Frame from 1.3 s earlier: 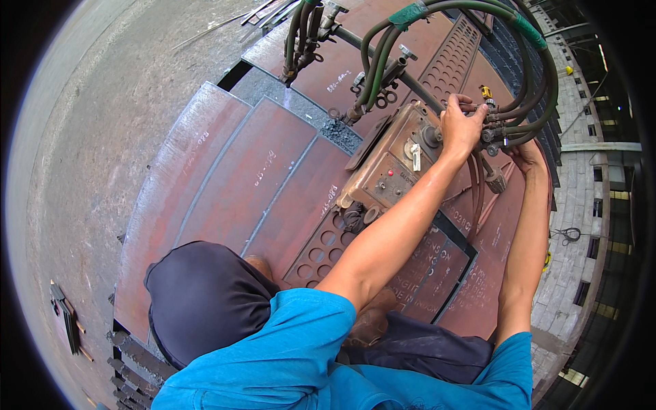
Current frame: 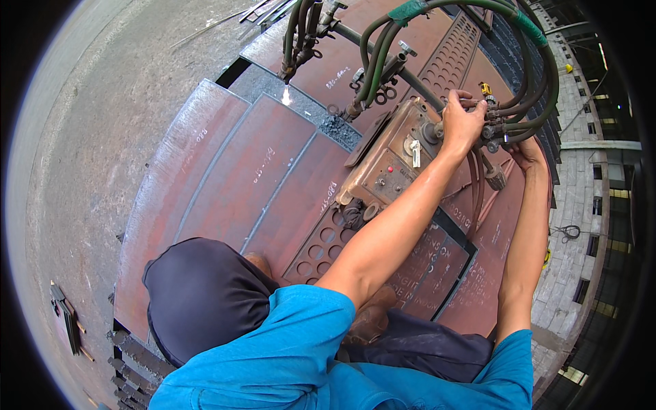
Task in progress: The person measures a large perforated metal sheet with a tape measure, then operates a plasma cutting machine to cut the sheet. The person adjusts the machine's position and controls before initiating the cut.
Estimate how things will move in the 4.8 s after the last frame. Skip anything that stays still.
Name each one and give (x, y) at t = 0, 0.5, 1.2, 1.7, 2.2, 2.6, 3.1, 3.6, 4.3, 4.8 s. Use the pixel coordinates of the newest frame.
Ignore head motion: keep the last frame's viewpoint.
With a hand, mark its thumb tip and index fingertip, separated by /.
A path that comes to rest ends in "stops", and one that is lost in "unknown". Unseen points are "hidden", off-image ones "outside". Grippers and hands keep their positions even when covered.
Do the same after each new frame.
portable track cutting machine: (399, 156) (398, 155) (398, 156) (399, 156) (399, 152) (391, 155) (392, 155) (391, 155) (393, 154) (410, 169)
left hand: (482, 103)/(464, 96) (483, 102)/(464, 97) (484, 103)/(465, 97) (484, 102)/(465, 97) (490, 94)/(477, 98) (496, 104)/(481, 98) (501, 102)/(482, 100) (497, 97)/(483, 98) (500, 104)/(479, 93) (485, 75)/(467, 82)
right hand: (510, 120)/(505, 120) (509, 117)/(505, 121) (512, 118)/(506, 121) (509, 117)/(504, 121) (514, 126)/(505, 128) (520, 131)/(511, 133) (522, 133)/(512, 135) (522, 135)/(512, 137) (523, 140)/(515, 143) (531, 140)/(517, 143)

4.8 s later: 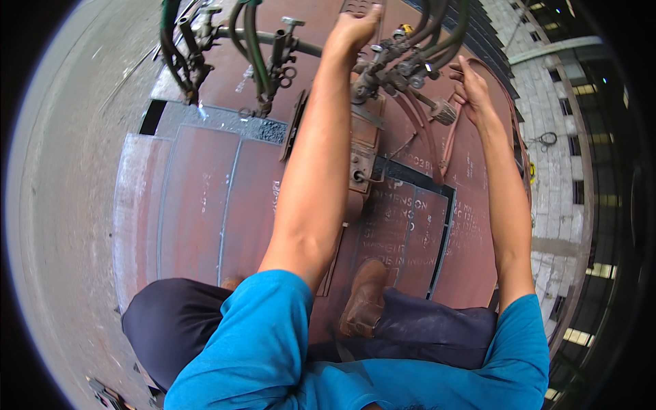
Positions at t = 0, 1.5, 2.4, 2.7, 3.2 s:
portable track cutting machine: (343, 138) (327, 134) (325, 136) (332, 131) (330, 140)
left hand: (385, 14)/(372, 28) (411, 63)/(396, 73) (431, 66)/(398, 77) (494, 119)/(466, 109) (514, 117)/(488, 105)
right hand: (463, 61)/(451, 70) (439, 66)/(425, 82) (377, 156)/(369, 143) (346, 186)/(335, 176) (330, 176)/(317, 159)

